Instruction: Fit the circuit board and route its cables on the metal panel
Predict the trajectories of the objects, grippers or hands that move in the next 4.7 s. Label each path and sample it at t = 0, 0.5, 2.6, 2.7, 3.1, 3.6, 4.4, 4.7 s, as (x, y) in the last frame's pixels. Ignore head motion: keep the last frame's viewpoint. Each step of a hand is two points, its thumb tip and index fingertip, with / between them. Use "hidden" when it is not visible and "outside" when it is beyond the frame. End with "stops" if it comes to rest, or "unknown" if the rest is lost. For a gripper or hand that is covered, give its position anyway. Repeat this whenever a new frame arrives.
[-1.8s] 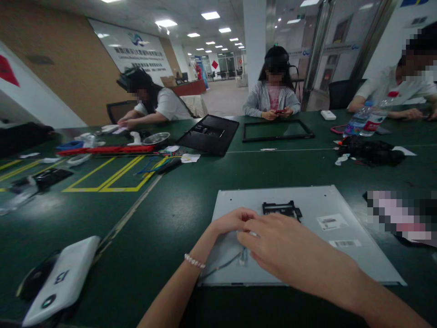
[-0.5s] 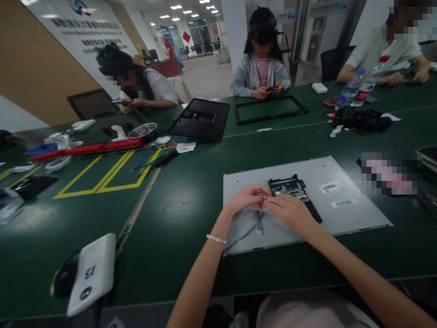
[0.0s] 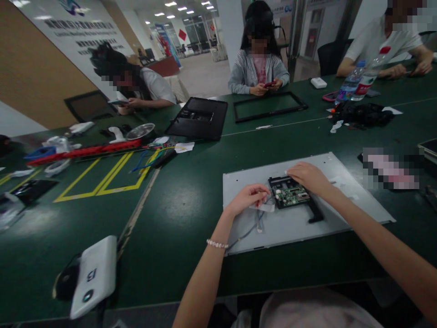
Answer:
gray metal display panel: (299, 202) (299, 202) (294, 198) (291, 198) (291, 199) (285, 193) (278, 195) (270, 199)
left hand: (268, 196)/(270, 197) (267, 184)/(267, 172) (230, 177)/(219, 183) unknown
right hand: (285, 177)/(282, 170) (292, 178)/(285, 160) (332, 154)/(338, 158) (331, 155)/(337, 159) (324, 156)/(330, 155) (326, 160)/(329, 158) (325, 172)/(319, 163) (315, 178)/(310, 167)

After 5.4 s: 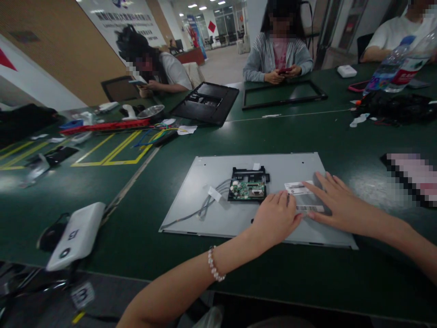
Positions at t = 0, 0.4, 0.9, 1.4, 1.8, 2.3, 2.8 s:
gray metal display panel: (257, 197) (242, 200) (242, 201) (222, 192) (206, 187) (193, 186) (193, 187)
circuit board in black bracket with cables: (247, 187) (247, 187) (247, 187) (247, 187) (247, 187) (247, 187) (180, 179)
left hand: (301, 215)/(292, 197) (289, 207)/(284, 191) (291, 208)/(286, 195) (291, 204)/(280, 181) (268, 183)/(261, 169) (259, 174)/(248, 169) (206, 164)/(204, 161)
right hand: (310, 217)/(304, 184) (323, 251)/(299, 202) (327, 260)/(298, 205) (291, 242)/(275, 207) (266, 231)/(253, 199) (243, 228)/(236, 199) (243, 228)/(236, 197)

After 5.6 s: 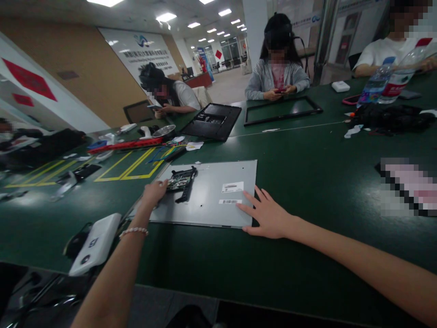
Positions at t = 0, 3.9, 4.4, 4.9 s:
gray metal display panel: (201, 193) (213, 195) (238, 198) (259, 199)
circuit board in black bracket with cables: (180, 181) (190, 183) (262, 187) (262, 187)
left hand: (168, 183)/(166, 184) (168, 184)/(168, 183) (174, 183)/(176, 181) (190, 180)/(193, 182)
right hand: (243, 233)/(238, 204) (277, 169)/(269, 160) (310, 145)/(297, 144) (327, 143)/(312, 142)

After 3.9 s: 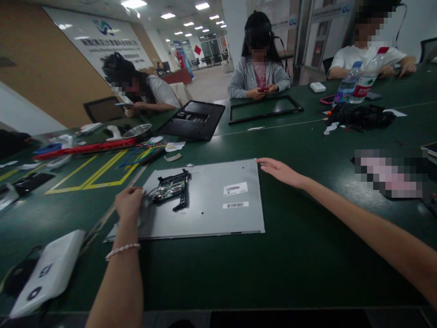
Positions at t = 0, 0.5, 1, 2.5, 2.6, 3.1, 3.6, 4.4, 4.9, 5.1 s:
gray metal display panel: (197, 200) (225, 201) (247, 199) (292, 201) stops
circuit board in black bracket with cables: (170, 189) (249, 187) (249, 187) (249, 187) (249, 187) (249, 187) (251, 188) (279, 188) stops
left hand: (144, 192)/(143, 191) (151, 190)/(153, 188) (170, 186)/(173, 187) (203, 188)/(205, 191) (203, 188)/(206, 191) (205, 190)/(207, 192) (205, 190)/(207, 192) (205, 191)/(207, 192) (264, 202)/(261, 170) (276, 209)/(272, 171)
right hand: (263, 168)/(255, 159) (294, 143)/(281, 142) (309, 141)/(295, 140) (296, 155)/(292, 148) (288, 162)/(283, 148) (263, 191)/(251, 165) (260, 201)/(247, 176) (294, 201)/(275, 173) stops

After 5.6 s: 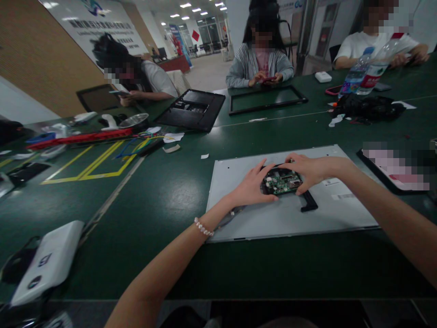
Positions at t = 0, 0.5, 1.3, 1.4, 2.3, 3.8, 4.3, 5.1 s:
circuit board in black bracket with cables: (281, 181) (282, 181) (271, 182) (273, 182) (276, 188) stops
small white tape piece: (205, 156) (205, 156) (205, 156) (205, 156) (205, 156) hidden hidden (247, 151)
left hand: (278, 202)/(276, 164) (275, 204)/(274, 164) (262, 204)/(259, 162) (262, 204)/(258, 162) (263, 206)/(263, 168) (227, 158)/(221, 149) (223, 156)/(224, 150) (243, 155)/(254, 145)
right hand: (298, 194)/(277, 169) (296, 191)/(286, 168) (286, 193)/(278, 173) (287, 193)/(278, 174) (290, 198)/(279, 175) stops

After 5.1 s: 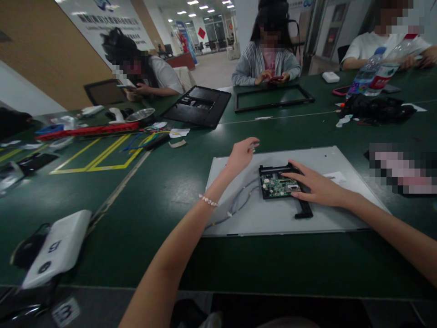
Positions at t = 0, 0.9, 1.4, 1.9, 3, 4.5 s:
small white tape piece: (253, 148) (273, 164) (270, 161) (267, 166) (269, 167) (265, 164)
left hand: (249, 151)/(260, 142) (273, 170)/(280, 161) (269, 168)/(277, 157) (270, 167)/(270, 168) (275, 172)/(269, 169) (263, 160)/(267, 162)

